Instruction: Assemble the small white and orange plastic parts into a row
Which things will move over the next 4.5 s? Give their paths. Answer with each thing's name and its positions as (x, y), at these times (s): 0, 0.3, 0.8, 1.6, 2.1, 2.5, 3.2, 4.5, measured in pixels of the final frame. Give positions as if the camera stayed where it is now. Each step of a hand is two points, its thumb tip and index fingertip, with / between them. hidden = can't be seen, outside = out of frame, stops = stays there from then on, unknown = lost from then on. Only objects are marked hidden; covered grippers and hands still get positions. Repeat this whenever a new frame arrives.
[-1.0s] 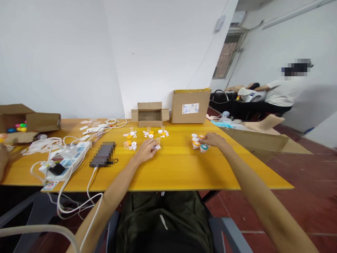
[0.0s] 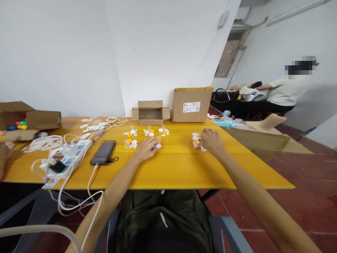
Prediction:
cluster of small capped plastic toys: (198, 141) (198, 141) (198, 142) (204, 146) (206, 146) (209, 146) stops
right hand: (202, 137)/(199, 140) (201, 137)/(200, 140) (190, 133)/(193, 132) (193, 138)/(194, 141) (194, 138)/(195, 142) (176, 138)/(176, 137) (159, 142)/(162, 144) (157, 144)/(159, 150)

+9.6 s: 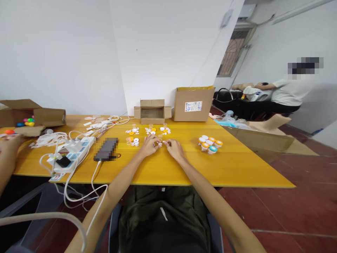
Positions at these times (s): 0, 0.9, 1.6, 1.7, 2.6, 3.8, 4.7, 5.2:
left hand: (160, 146)/(161, 145) (157, 145)/(160, 144) (154, 146)/(157, 142) (152, 147)/(155, 141) (156, 147)/(160, 144) (158, 150)/(163, 143) stops
right hand: (163, 143)/(164, 146) (163, 146)/(159, 144) (161, 146)/(157, 146) (161, 146)/(157, 146) (158, 144)/(156, 145) (157, 148)/(157, 149) stops

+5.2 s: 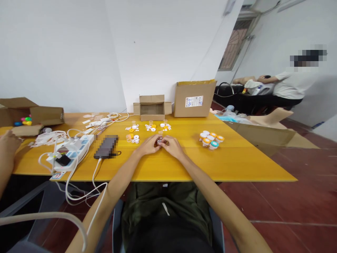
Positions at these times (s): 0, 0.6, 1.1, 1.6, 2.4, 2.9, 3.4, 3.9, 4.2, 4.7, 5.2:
left hand: (159, 147)/(164, 138) (160, 146)/(164, 139) (160, 146)/(162, 140) (161, 145)/(160, 144) stops
right hand: (158, 143)/(159, 146) (162, 139)/(163, 141) (166, 139)/(166, 141) (162, 143)/(158, 144) stops

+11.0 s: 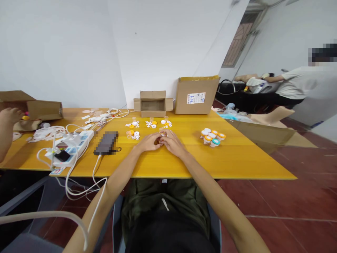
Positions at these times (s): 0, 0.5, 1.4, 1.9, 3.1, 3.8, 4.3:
round orange plastic cap: (160, 140) (160, 140) (160, 140) (160, 140) (163, 140) (163, 139) (172, 131)
left hand: (161, 144)/(162, 143) (161, 144)/(161, 143) (159, 141)/(161, 141) (160, 141)/(160, 143) stops
right hand: (161, 141)/(158, 144) (162, 139)/(159, 141) (167, 138)/(164, 141) (163, 138)/(161, 139) (158, 143)/(157, 140) (159, 143)/(158, 139) (169, 133)/(169, 129)

